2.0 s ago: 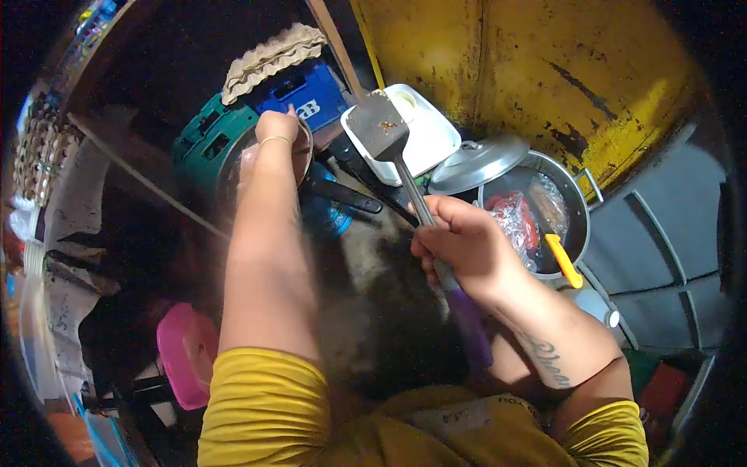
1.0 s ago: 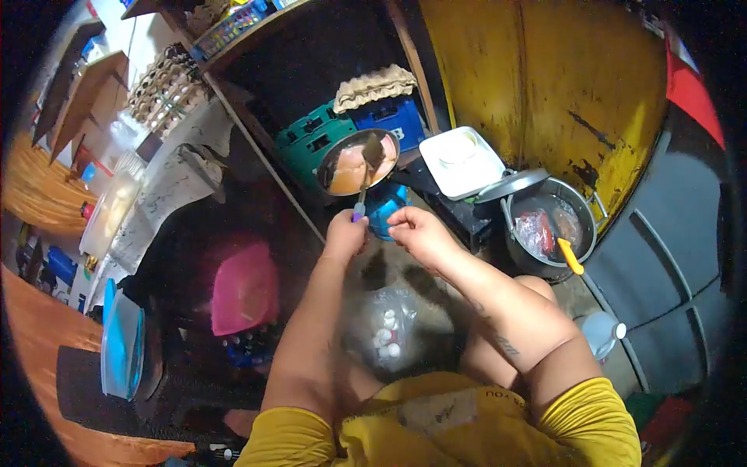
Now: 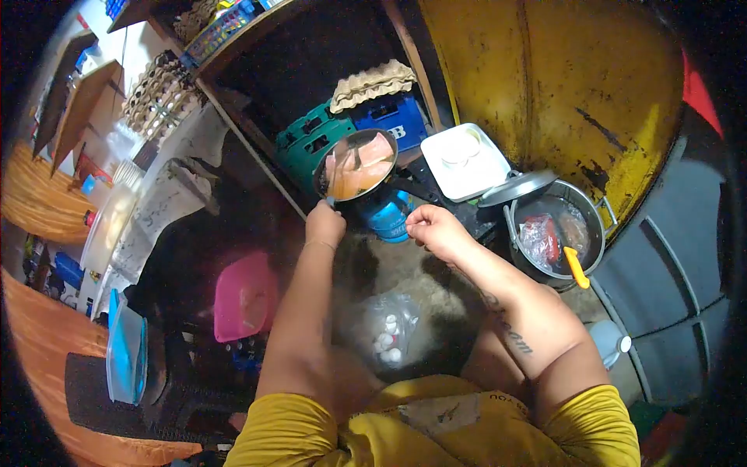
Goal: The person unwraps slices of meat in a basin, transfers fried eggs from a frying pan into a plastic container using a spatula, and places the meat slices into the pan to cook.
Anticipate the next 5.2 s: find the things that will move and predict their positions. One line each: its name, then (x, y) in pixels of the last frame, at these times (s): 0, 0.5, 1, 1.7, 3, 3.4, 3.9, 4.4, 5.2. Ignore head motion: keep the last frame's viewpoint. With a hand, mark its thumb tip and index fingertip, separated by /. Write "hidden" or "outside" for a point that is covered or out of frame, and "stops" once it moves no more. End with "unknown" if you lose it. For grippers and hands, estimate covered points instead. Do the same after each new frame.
metal spatula with purple handle: (336, 183) (347, 176) (355, 193) (317, 209) (333, 181) (354, 178) (348, 178) (347, 169) (342, 183)
left hand: (337, 213)/(329, 207) (342, 207)/(336, 201) (345, 234)/(339, 220) (308, 247)/(303, 241) (320, 210)/(321, 206) (352, 206)/(342, 201) (340, 211)/(333, 203) (337, 197)/(337, 185) (331, 218)/(327, 209)
right hand: (406, 229)/(408, 226) (413, 229)/(414, 228) (423, 223)/(422, 222) (423, 229)/(424, 229) (426, 228)/(427, 227) (429, 224)/(430, 224) (429, 225)/(430, 225) (423, 226)/(425, 224) (420, 230)/(421, 229)

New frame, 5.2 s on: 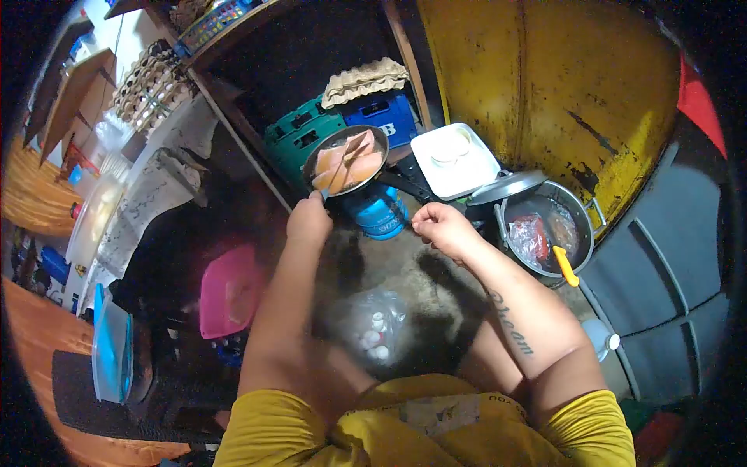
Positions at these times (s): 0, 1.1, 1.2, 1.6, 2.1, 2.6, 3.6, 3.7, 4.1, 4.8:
metal spatula with purple handle: (334, 177) (306, 200) (317, 206) (308, 201) (301, 190) (303, 183) (220, 322) (226, 319) stops
left hand: (321, 212)/(318, 203) (287, 235)/(286, 226) (291, 236)/(293, 227) (295, 233)/(295, 225) (288, 216)/(289, 214) (296, 211)/(295, 207) (232, 340)/(237, 337) (232, 332)/(238, 330) (213, 327)/(195, 321) (503, 297)/(503, 282)
right hand: (412, 226)/(413, 225) (427, 230)/(427, 231) (428, 229)/(428, 230) (430, 227)/(431, 227) (426, 229)/(426, 228) (420, 229)/(420, 229) (313, 415)/(302, 401) (280, 466)/(272, 453) outside (562, 257)/(569, 256)

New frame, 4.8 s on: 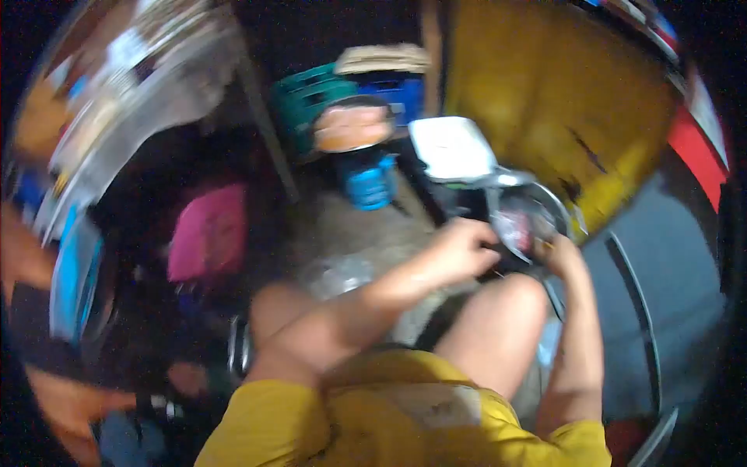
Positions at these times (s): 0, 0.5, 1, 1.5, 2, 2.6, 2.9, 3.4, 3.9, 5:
metal spatula with purple handle: (204, 259) (204, 259) (204, 259) (204, 259) (223, 262) (304, 258) (319, 259) (340, 262) (337, 267) (350, 269)
pink plastic basin: (210, 233) (210, 233) (203, 236) (203, 239) (229, 235) (329, 239) (349, 242) (365, 247) (364, 249) (370, 242)
knife with yellow handle: (546, 242) (568, 246) (521, 213) (515, 219) (517, 218) (529, 214) (567, 196) (539, 207) (540, 211) (547, 213)
left hand: (494, 258)/(494, 246) (375, 212)/(360, 194) (223, 233)/(215, 224) (218, 245)/(213, 239) (251, 274)/(247, 262) (305, 292)/(299, 278) (313, 302)/(312, 287) (324, 303)/(328, 293) (321, 312)/(326, 306) (373, 311)/(374, 303)
right hand: (540, 244)/(545, 245) (587, 249)/(576, 247) (528, 217)/(519, 216) (517, 226)/(513, 221) (513, 228)/(510, 223) (518, 233)/(530, 217) (551, 219)/(557, 214) (532, 222)/(541, 217) (525, 214)/(541, 220) (537, 224)/(542, 228)

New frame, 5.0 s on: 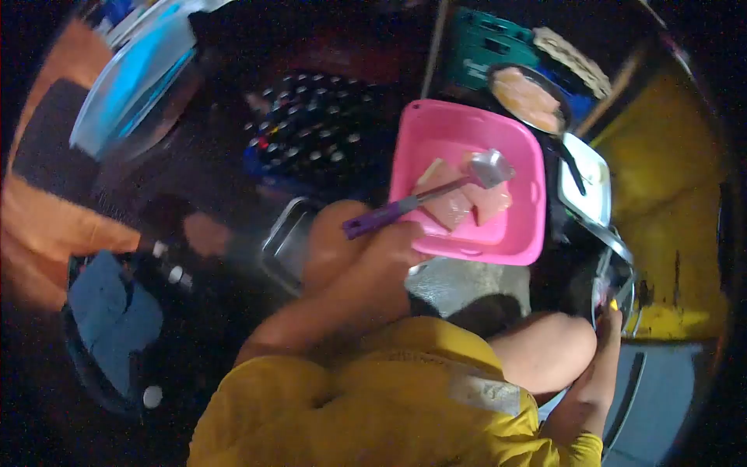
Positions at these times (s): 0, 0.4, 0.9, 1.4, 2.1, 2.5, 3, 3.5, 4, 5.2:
metal spatula with purple handle: (432, 194) (414, 184) (317, 135) (309, 137) stops
pink plastic basin: (469, 183) (460, 175) (345, 117) (335, 120) stops
knife with yellow handle: (614, 301) (615, 302) (615, 302) (622, 294) (622, 297) (622, 295) (621, 296) (624, 296) (646, 264) (585, 246)
metal tongs: hidden hidden hidden (320, 271) (335, 268) (339, 276) (329, 167) (350, 105) (325, 109) (325, 109)
left hand: (424, 248)/(430, 242) (401, 232)/(400, 220) (321, 168)/(322, 152) (313, 143)/(319, 142) (340, 290)/(327, 295) (335, 294)/(333, 296) (336, 221)/(307, 202) (361, 122)/(326, 104) (479, 125)/(467, 105) (578, 262)/(577, 255)
right hand: (600, 303)/(600, 311) (600, 305)/(601, 308) (602, 303)/(604, 305) (612, 298)/(611, 304) (609, 300)/(609, 303) (612, 301)/(611, 305) (611, 303)/(610, 306) (615, 298)/(616, 306) (634, 262)/(631, 266) (630, 250)/(626, 242)

